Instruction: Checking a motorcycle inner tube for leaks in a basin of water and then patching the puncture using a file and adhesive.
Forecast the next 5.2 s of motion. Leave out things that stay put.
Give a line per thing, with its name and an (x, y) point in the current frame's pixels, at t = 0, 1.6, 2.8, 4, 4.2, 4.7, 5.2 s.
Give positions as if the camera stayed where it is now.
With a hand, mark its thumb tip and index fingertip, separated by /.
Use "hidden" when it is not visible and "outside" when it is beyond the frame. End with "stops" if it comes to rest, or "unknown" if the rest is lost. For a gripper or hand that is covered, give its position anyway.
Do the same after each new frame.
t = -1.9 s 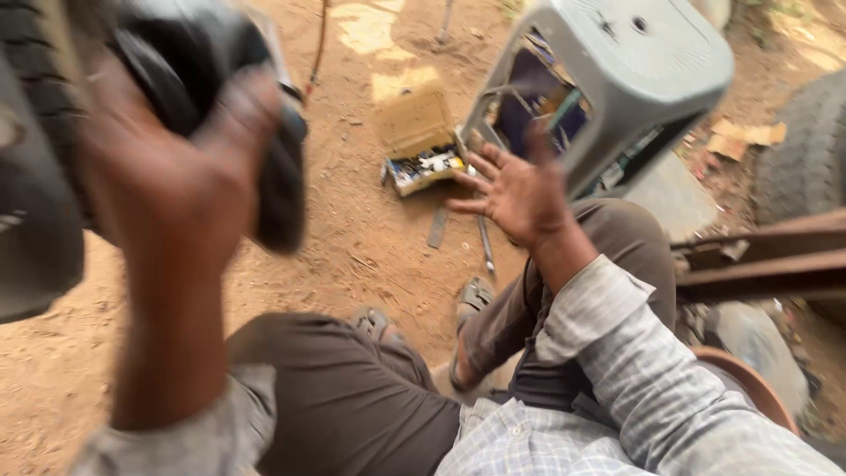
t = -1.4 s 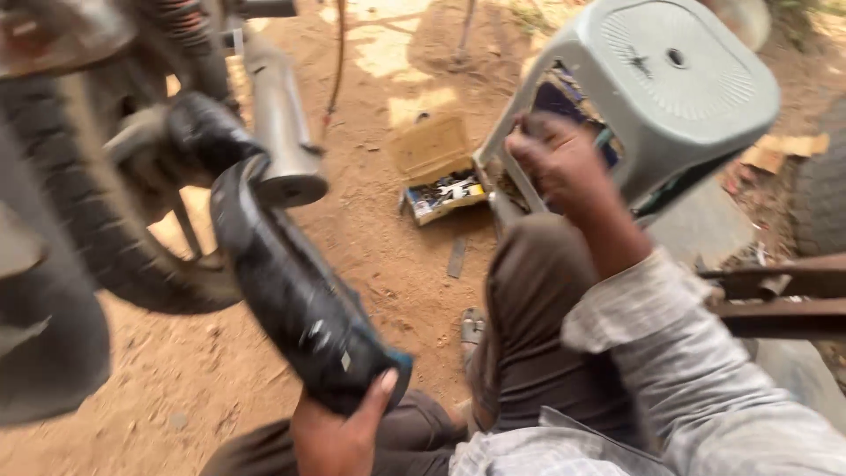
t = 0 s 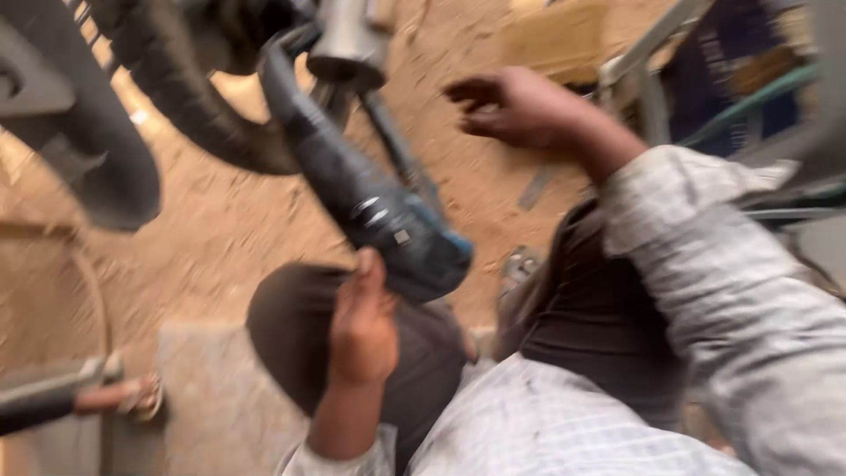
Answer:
black inner tube with blue stripe: (350, 185) (339, 188) (363, 166) (382, 158) (384, 164) (378, 155) (371, 156)
left hand: (366, 280)/(378, 268) (330, 250)/(348, 239) (364, 203)/(377, 196) (371, 167)/(394, 161) (380, 173)/(399, 165) (374, 173)/(394, 161) (363, 167)/(376, 157)
right hand: (462, 125)/(448, 86) (368, 185)/(389, 207) (462, 187)/(456, 162) (431, 151)/(429, 152) (434, 155)/(435, 146) (425, 159)/(424, 142) (429, 146)/(429, 148)

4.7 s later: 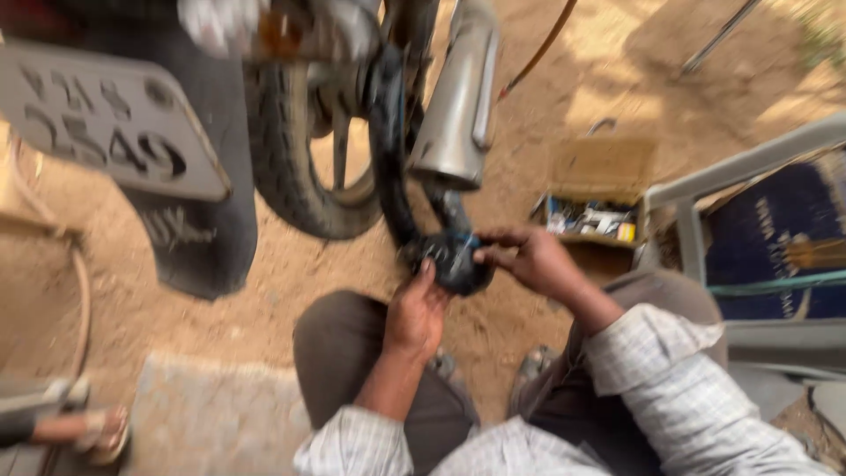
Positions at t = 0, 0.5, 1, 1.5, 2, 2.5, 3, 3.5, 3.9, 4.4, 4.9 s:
black inner tube with blue stripe: (430, 246) (426, 250) (426, 249) (418, 249) (423, 247) (428, 240) (433, 215) (459, 242) (461, 233) (434, 226) (447, 232)
left hand: (423, 265)/(442, 253) (417, 262)/(430, 251) (419, 262)/(427, 249) (419, 260)/(430, 248) (418, 260)/(431, 247) (454, 264)/(472, 255) (476, 268)/(495, 260) (456, 260)/(475, 249) (449, 258)/(468, 256) (422, 258)/(444, 246) (423, 255)/(445, 238)
right hand: (478, 262)/(476, 240) (486, 254)/(482, 251) (481, 259)/(477, 248) (463, 282)/(463, 270) (520, 264)/(530, 260) (490, 263)/(461, 240) (467, 241)/(457, 202) (549, 168)/(552, 153) (675, 235)/(675, 228) outside outside

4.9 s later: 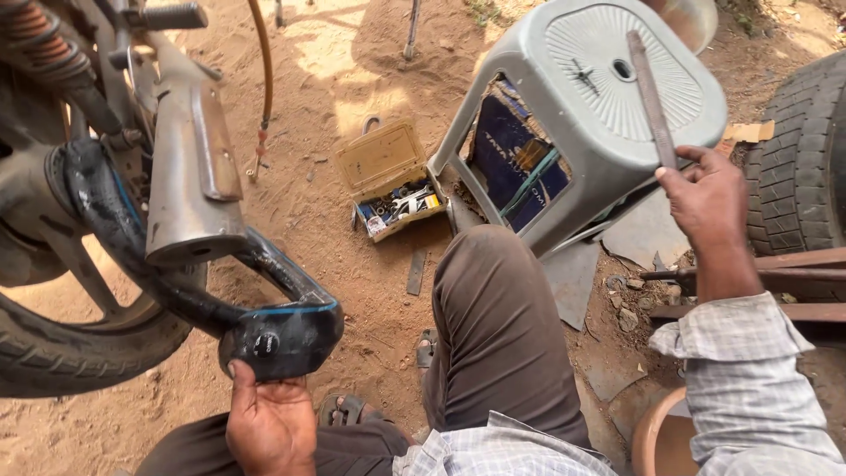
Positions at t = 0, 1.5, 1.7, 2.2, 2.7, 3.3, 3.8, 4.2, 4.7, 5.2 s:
black inner tube with blue stripe: (245, 324) (245, 331) (243, 328) (231, 342) (241, 347) (251, 326) (242, 332) (241, 332) (230, 336) (233, 341)
long metal file: (653, 103) (770, 96) (713, 97) (387, 206) (307, 301) (366, 330) (319, 301) (262, 254) (243, 279) (252, 266)
left hand: (228, 362)/(250, 329) (231, 368)/(252, 334) (235, 366)/(255, 336) (287, 362)/(270, 335) (305, 362)/(276, 339) (322, 342)/(303, 319) (321, 342)/(300, 324) (319, 342)/(301, 326) (307, 346)/(288, 331) (310, 358)/(293, 338)
right hand: (659, 175)/(677, 155) (738, 171)/(743, 160) (702, 173)/(699, 162) (419, 281)/(409, 264) (385, 341)/(364, 311) (442, 370)/(420, 330) (401, 344)/(380, 299) (354, 325)/(337, 275) (347, 340)/(322, 295) (345, 328)/(327, 282)

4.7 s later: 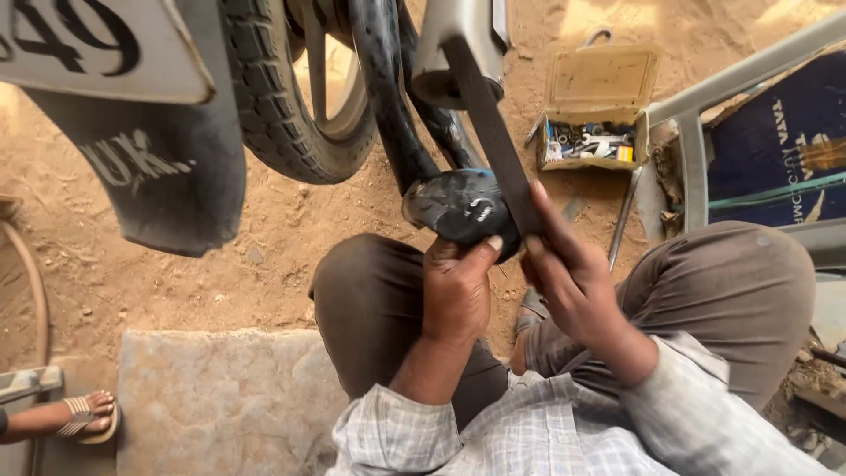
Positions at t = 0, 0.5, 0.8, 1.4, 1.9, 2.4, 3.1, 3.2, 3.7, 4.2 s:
black inner tube with blue stripe: (434, 188) (429, 193) (422, 192) (414, 197) (438, 194) (454, 182) stops
long metal file: (493, 139) (509, 131) (500, 210) (513, 230) (501, 159) (523, 109) (545, 254) (527, 212) (522, 221) (536, 226)
left hand: (496, 239)/(491, 215) (489, 252)/(486, 224) (469, 251)/(457, 215) (463, 250)/(451, 219) (494, 251)/(487, 223) (517, 242)/(514, 213) (508, 240)/(504, 213) (517, 242)/(514, 218) (511, 245)/(508, 218) (513, 248)/(513, 222)
right hand: (536, 257)/(539, 199) (542, 245)/(551, 189) (545, 287)/(548, 241) (557, 306)/(549, 278) (543, 259)/(541, 211) (563, 236)/(563, 188) (583, 324)/(575, 283) (562, 292)/(556, 249) (558, 298)/(554, 257) (567, 300)/(563, 262)

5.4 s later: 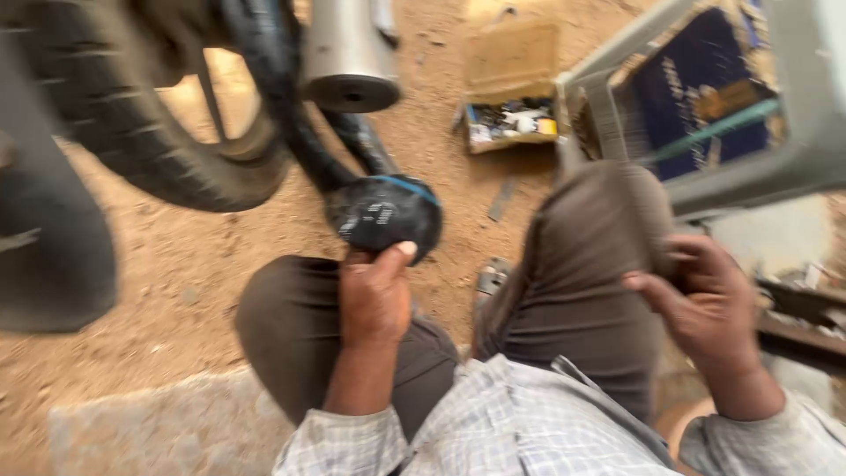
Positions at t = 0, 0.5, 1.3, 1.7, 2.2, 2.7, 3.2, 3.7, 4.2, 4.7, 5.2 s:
black inner tube with blue stripe: (350, 196) (363, 183) (378, 197) (373, 196) (375, 169) (377, 191) (362, 195) (390, 179) stops
long metal file: (637, 198) (763, 275) (603, 187) (629, 65) (378, 190) (637, 121) (518, 206) (469, 204) (458, 204) (471, 228) (471, 232)
left hand: (409, 247)/(394, 214) (415, 242)/(399, 204) (433, 244)/(420, 214) (445, 248)/(440, 225) (478, 252)/(485, 241) (447, 249)/(445, 225) (433, 258)/(420, 220) (460, 237)/(444, 204) (459, 234)/(448, 207) (450, 231)/(437, 203) (447, 231)/(434, 201)
right hand: (640, 278)/(647, 249) (748, 331)/(716, 337) (639, 279)/(628, 283) (526, 162)/(537, 137) (490, 130)/(483, 91) (725, 170)/(718, 133) (558, 259)/(546, 239) (516, 266)/(502, 248) (508, 276)/(496, 235) (515, 291)/(505, 253) (516, 291)/(505, 254)

